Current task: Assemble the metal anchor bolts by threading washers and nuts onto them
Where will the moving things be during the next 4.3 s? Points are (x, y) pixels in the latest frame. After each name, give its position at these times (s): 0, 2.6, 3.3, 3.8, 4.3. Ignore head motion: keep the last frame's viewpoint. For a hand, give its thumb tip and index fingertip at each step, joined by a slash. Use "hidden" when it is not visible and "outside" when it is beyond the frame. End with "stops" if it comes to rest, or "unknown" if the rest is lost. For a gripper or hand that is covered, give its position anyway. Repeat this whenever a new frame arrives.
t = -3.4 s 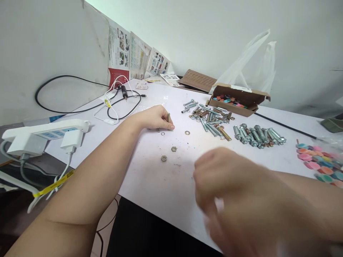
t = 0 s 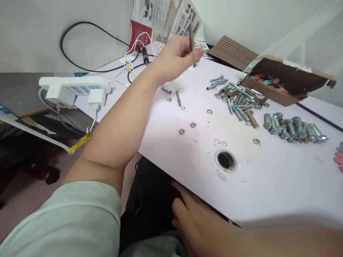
brass threaded bolt: (192, 43) (74, 184) (130, 203) (129, 208) (127, 215)
black phone-like device with cable: hidden (87, 193) (138, 221) hidden hidden
left hand: (208, 45)/(199, 59) (88, 202)/(80, 191) (137, 231)/(139, 202) (147, 215)/(156, 208) (136, 211)/(129, 217)
right hand: (183, 219)/(185, 219) (142, 230)/(141, 227) (161, 237)/(161, 220) (159, 242)/(157, 238) (180, 187)/(186, 183)

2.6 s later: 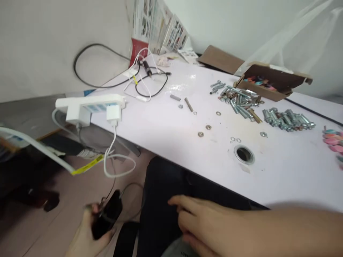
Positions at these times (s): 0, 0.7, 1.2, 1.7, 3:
brass threaded bolt: (92, 208) (158, 217) (165, 220) (177, 225) (231, 137)
black phone-like device with cable: (107, 215) (171, 234) hidden hidden hidden
left hand: (111, 225)/(99, 215) (172, 245)/(167, 213) (175, 227)/(181, 218) (186, 218)/(177, 227) (229, 140)/(224, 147)
right hand: (190, 238)/(186, 236) (205, 242)/(197, 226) (221, 241)/(215, 239) (224, 187)/(223, 183) (247, 132)/(239, 141)

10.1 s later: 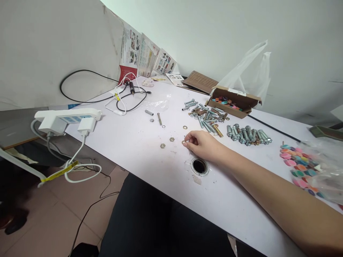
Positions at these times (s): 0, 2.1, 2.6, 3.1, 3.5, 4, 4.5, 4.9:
brass threaded bolt: hidden hidden hidden (130, 188) (181, 95) (164, 99) (165, 100) (172, 113)
flat metal washer: (183, 142) (182, 142) (182, 142) (183, 133) (185, 126) (180, 136) stops
right hand: (184, 145)/(186, 145) (184, 144)/(185, 144) (184, 144)/(185, 144) (183, 134)/(188, 141) (186, 125)/(188, 133) (179, 135)/(190, 141) (218, 133)/(225, 135) (225, 134)/(234, 136)

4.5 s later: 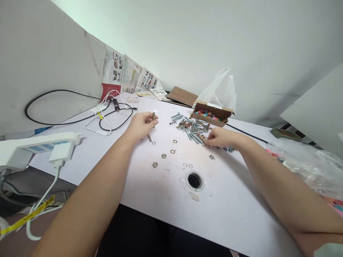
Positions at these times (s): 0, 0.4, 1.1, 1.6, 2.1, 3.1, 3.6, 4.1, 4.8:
brass threaded bolt: (154, 117) (162, 130) (158, 136) (161, 130) hidden hidden hidden hidden (158, 133)
brass sleeved anchor bolt: (205, 141) (208, 139) (178, 145) (175, 139) (176, 138) (173, 138) stops
left hand: (159, 122)/(158, 120) (166, 135)/(165, 134) (171, 150)/(174, 146) (171, 131)/(170, 139) (174, 135)/(170, 141) (173, 133)/(168, 141) (170, 130)/(166, 140) (169, 130)/(164, 142) (171, 138)/(168, 138)
right hand: (206, 144)/(213, 145) (213, 145)/(221, 146) (185, 145)/(185, 153) (180, 140)/(182, 145) (179, 140)/(180, 143) (180, 143)/(177, 139) stops

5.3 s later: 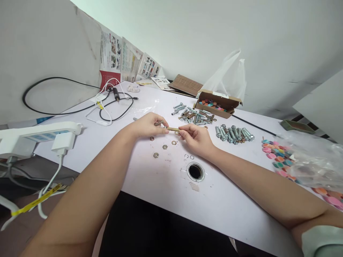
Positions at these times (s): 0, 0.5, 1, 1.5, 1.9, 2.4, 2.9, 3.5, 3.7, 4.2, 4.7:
brass sleeved anchor bolt: (174, 129) (174, 130) (171, 130) (173, 128) (173, 128) (174, 126) (174, 127) (174, 125) (173, 126) (175, 124) (176, 122)
left hand: (171, 131)/(168, 130) (171, 131)/(168, 131) (170, 125)/(159, 133) (169, 131)/(167, 129) (171, 120)/(165, 132) (169, 115)/(163, 129) (170, 119)/(159, 130) (169, 121)/(159, 126) (170, 115)/(160, 126) (171, 118)/(160, 128) (167, 115)/(159, 123)
right hand: (180, 132)/(178, 130) (180, 131)/(178, 129) (182, 135)/(177, 132) (184, 133)/(180, 129) (184, 132)/(180, 129) (184, 131)/(180, 128) (185, 131)/(181, 128) (185, 131)/(180, 128) (185, 131)/(179, 127) (186, 130)/(181, 126) (187, 128)/(183, 125)

